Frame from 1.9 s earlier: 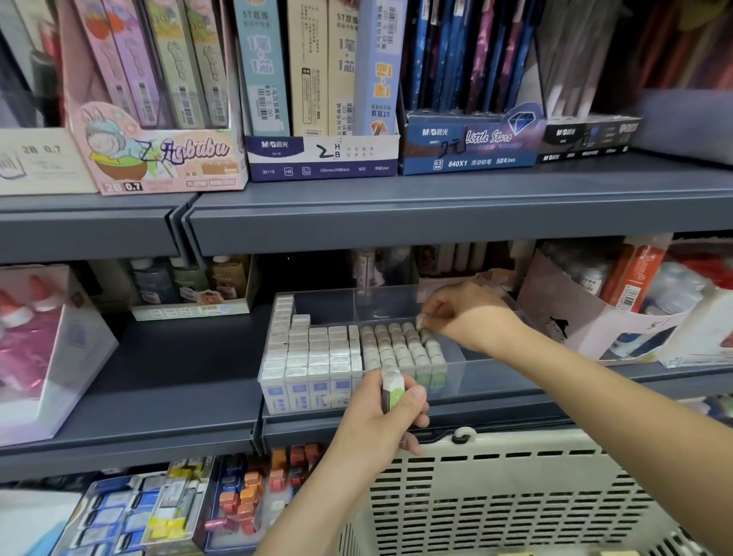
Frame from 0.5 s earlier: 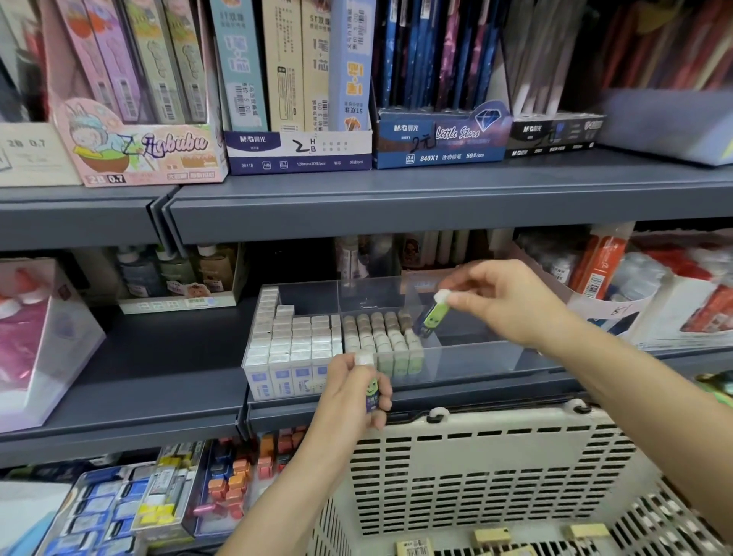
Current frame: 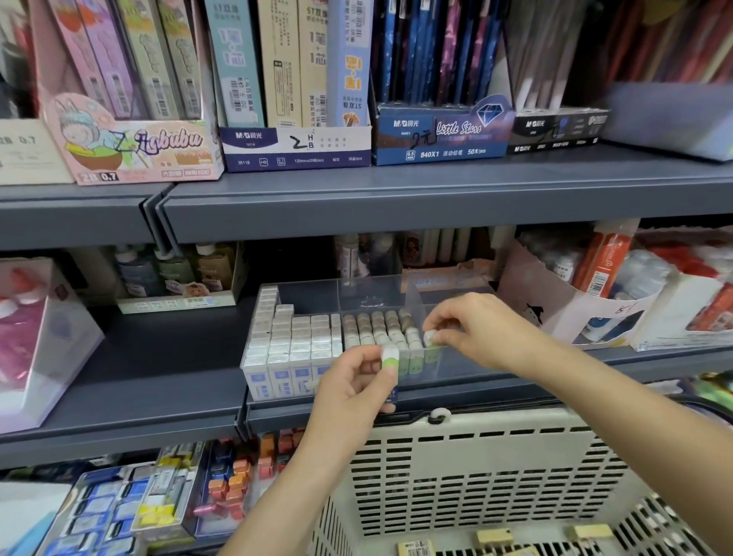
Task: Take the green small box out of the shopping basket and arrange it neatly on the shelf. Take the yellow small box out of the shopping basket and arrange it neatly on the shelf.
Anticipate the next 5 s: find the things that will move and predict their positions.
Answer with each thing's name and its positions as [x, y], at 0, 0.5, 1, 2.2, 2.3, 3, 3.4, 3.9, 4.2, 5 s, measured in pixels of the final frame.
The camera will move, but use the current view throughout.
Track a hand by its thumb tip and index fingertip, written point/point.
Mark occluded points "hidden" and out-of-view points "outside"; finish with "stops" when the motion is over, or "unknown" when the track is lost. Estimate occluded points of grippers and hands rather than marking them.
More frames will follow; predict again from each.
small green box with white top: [391, 369] [395, 370] [432, 303] hidden hidden hidden hidden hidden hidden hidden
small yellow box: hidden hidden hidden hidden hidden hidden hidden outside outside [506, 533]
small yellow box: hidden hidden hidden hidden hidden hidden outside outside outside [486, 515]
left hand: [395, 368]/[396, 352] [399, 374]/[398, 355] [392, 381]/[388, 360] [401, 392]/[400, 372] [420, 409]/[423, 390] outside outside outside outside [521, 519]/[508, 502]
right hand: [427, 332]/[420, 330] [399, 347]/[389, 340] [433, 289]/[435, 291] [448, 331]/[436, 318] [475, 357]/[464, 346] outside outside outside outside outside

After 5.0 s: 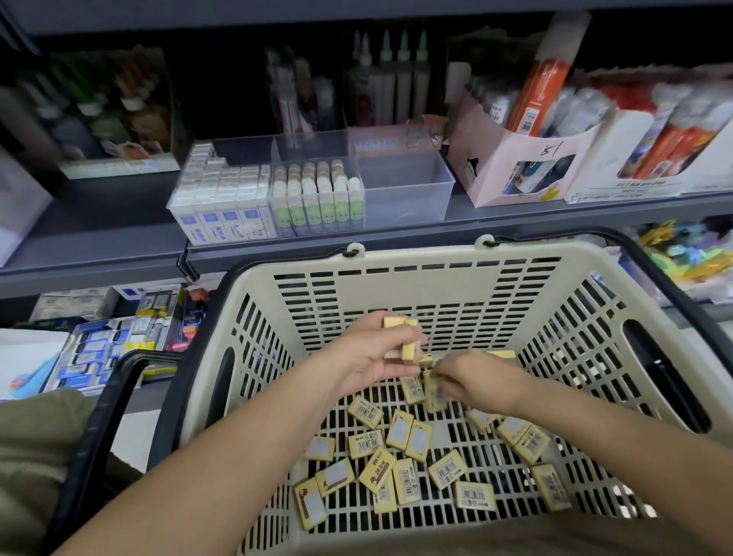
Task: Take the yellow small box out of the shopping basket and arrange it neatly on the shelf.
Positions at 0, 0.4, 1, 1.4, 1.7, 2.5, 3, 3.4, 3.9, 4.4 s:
small yellow box: [433, 392] [418, 269] [375, 191] [375, 207] stops
small yellow box: [409, 342] [384, 232] [339, 183] [345, 187] [354, 191] [363, 190] [372, 185] stops
small yellow box: [394, 330] [359, 219] [312, 176] [316, 182] [323, 187] [329, 192] [334, 175] [345, 184] [383, 145] [373, 183]
left hand: [420, 330]/[415, 321] [376, 218]/[374, 205] [330, 173]/[326, 161] [337, 181]/[333, 170] [347, 184]/[344, 175] [360, 194]/[350, 178] [342, 181]/[345, 162] [347, 190]/[341, 166] [346, 195]/[340, 174] [357, 203]/[355, 189]
right hand: [436, 376]/[431, 372] [429, 246]/[419, 247] [375, 170]/[369, 174] [376, 185]/[371, 195] [356, 161]/[352, 168] [363, 172]/[354, 166] [374, 175]/[367, 176] [353, 156]/[346, 164] [399, 130]/[388, 126] [382, 163]/[371, 160]

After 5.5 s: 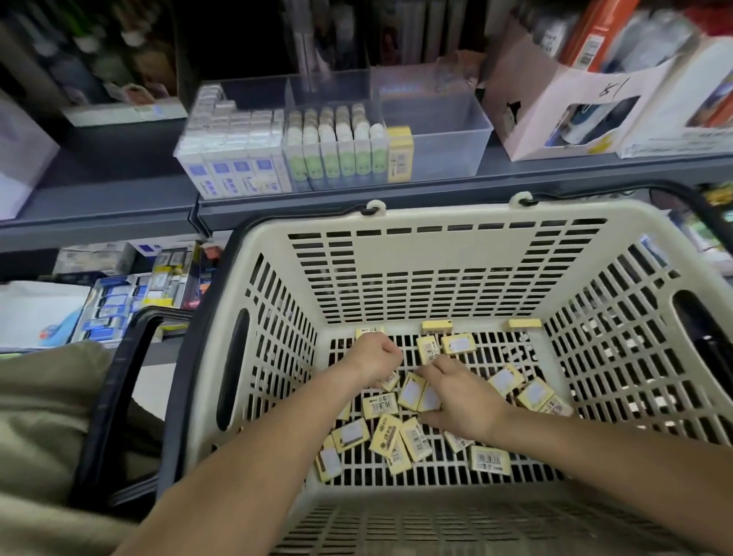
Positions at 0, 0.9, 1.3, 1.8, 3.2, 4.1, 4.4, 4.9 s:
small yellow box: hidden hidden hidden hidden hidden hidden [416, 337] [409, 287]
small yellow box: [458, 343] [458, 343] [458, 343] [458, 343] [456, 344] [397, 327] [387, 325] [379, 249]
small yellow box: [428, 349] [428, 347] [428, 347] [387, 337] [384, 329] [388, 322] [379, 312] [370, 225]
small yellow box: [429, 398] [412, 366] [382, 347] [377, 346] [372, 331] [376, 323] [369, 314] [355, 221]
small yellow box: [411, 391] [396, 370] [371, 347] [366, 346] [361, 325] [366, 318] [358, 307] [341, 217]
left hand: [395, 351]/[402, 358] [411, 342]/[409, 362] [400, 346]/[393, 338] [406, 335]/[402, 343] [403, 329]/[387, 311] [413, 322]/[392, 307] [405, 313]/[385, 300] [397, 242]/[378, 204]
right hand: [415, 413]/[409, 361] [392, 384]/[397, 330] [412, 367]/[408, 322] [382, 365]/[384, 317] [452, 343]/[457, 331] [394, 355]/[407, 334] [426, 326]/[406, 317] [421, 274]/[412, 265]

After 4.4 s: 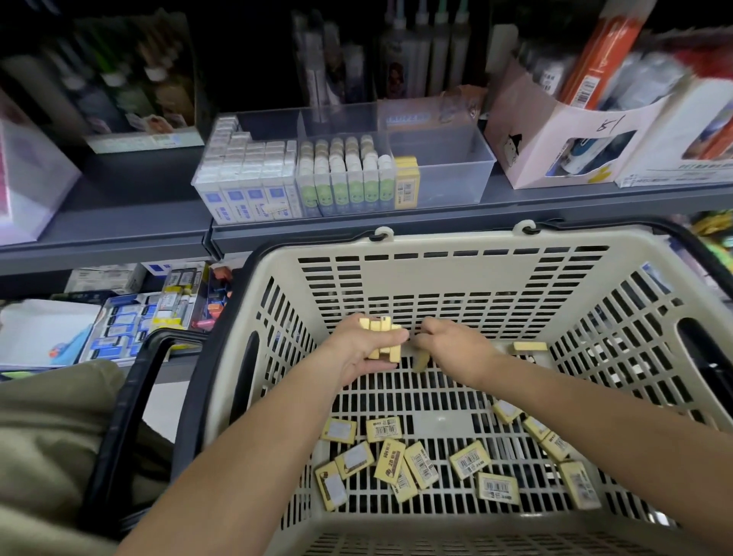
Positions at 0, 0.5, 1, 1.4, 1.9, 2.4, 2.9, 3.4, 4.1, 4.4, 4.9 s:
small yellow box: [421, 359] [416, 312] [419, 124] [403, 157] hidden hidden hidden hidden hidden hidden hidden
small yellow box: [393, 347] [387, 275] [372, 188] [387, 161] [387, 156] [402, 149] [410, 122] [403, 132] [400, 136] stops
small yellow box: [385, 335] [379, 252] [361, 178] [371, 154] [367, 152] [377, 168] [363, 155] [364, 151] [385, 171] [447, 131] [430, 187]
small yellow box: [374, 336] [364, 250] [348, 186] [360, 166] [356, 169] [363, 182] [351, 170] [344, 166] [359, 175] [358, 185] [380, 183]
small yellow box: [364, 329] [350, 245] [333, 182] [344, 165] [342, 168] [348, 179] [335, 167] [325, 165] [340, 174] [337, 172] [351, 173]
left hand: [411, 336]/[390, 323] [405, 269]/[386, 232] [387, 189]/[357, 158] [397, 152]/[372, 137] [383, 146]/[385, 147] [403, 167]/[391, 154] [382, 157]/[356, 136] [369, 155]/[351, 137] [385, 164]/[373, 151] [371, 157]/[366, 150] [383, 156]/[386, 150]
right hand: [431, 348]/[411, 339] [427, 299]/[418, 290] [427, 116]/[422, 105] [404, 147]/[396, 155] [385, 170]/[370, 123] [404, 135]/[394, 121] [428, 112]/[424, 99] [412, 115]/[402, 109] [388, 136]/[380, 147] [454, 109]/[448, 110] [433, 151]/[423, 163]

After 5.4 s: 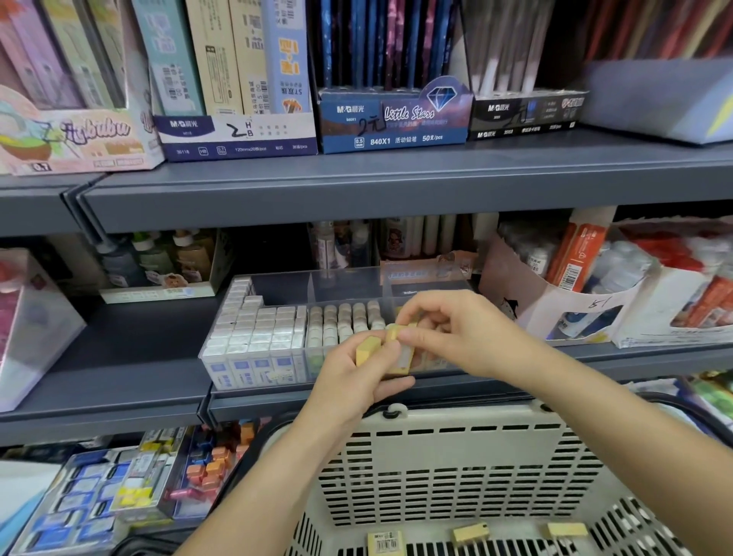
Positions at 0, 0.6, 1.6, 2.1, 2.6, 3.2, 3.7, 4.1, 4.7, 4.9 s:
small yellow box: [400, 350] [426, 306] hidden hidden [434, 331] [434, 331] hidden hidden hidden hidden
small yellow box: [368, 350] [364, 345] [390, 344] [415, 341] [430, 323] [432, 324] hidden hidden hidden hidden
small yellow box: [386, 542] [386, 542] [386, 542] [386, 542] [386, 542] [386, 542] outside outside outside outside
left hand: [398, 343]/[405, 336] [402, 346]/[384, 320] [409, 353]/[408, 329] [403, 354]/[401, 333] [432, 412]/[410, 400] [387, 415]/[374, 405] [364, 555]/[365, 543] outside/[350, 528] outside outside
right hand: [394, 334]/[396, 332] [439, 293]/[431, 288] [390, 325]/[406, 338] [430, 326]/[426, 314] [436, 312]/[425, 312] [449, 440]/[445, 449] outside outside outside outside

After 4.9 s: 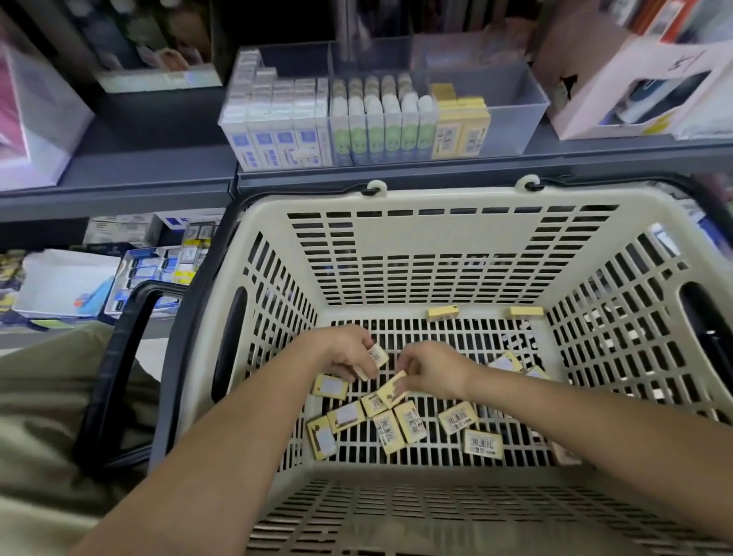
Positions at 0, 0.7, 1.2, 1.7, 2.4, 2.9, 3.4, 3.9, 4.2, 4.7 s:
small yellow box: [373, 358] [357, 315] [363, 317] [365, 313] [366, 311] [393, 280] [431, 126] [424, 26] [413, 30] [413, 8]
small yellow box: [394, 389] [360, 339] [363, 339] [370, 330] [371, 329] [400, 288] [426, 165] [420, 96] [415, 95] [416, 84]
small yellow box: [373, 404] [373, 404] [408, 332] [380, 320] [380, 313] [408, 278] [446, 147] [442, 67] [433, 66] [440, 49]
small yellow box: [388, 432] [388, 432] [388, 432] [388, 432] [390, 388] [413, 287] [444, 193] [442, 126] [439, 124] [455, 107]
small yellow box: [410, 422] [410, 422] [410, 422] [410, 422] [410, 388] [440, 289] [492, 183] [475, 71] [468, 86] hidden
left hand: [379, 375]/[378, 357] [379, 331]/[376, 323] [393, 325]/[390, 325] [402, 328]/[397, 322] [390, 328]/[386, 317] [423, 281]/[428, 277] [458, 193]/[449, 155] [457, 133]/[445, 82] [454, 129]/[440, 82] [458, 106]/[441, 79]
right hand: [391, 384]/[397, 371] [383, 387]/[383, 363] [401, 342]/[416, 337] [388, 359]/[398, 338] [397, 401]/[385, 351] [411, 309]/[413, 251] [470, 191]/[481, 154] [485, 72]/[467, 64] [468, 72]/[453, 74] [437, 86]/[442, 74]

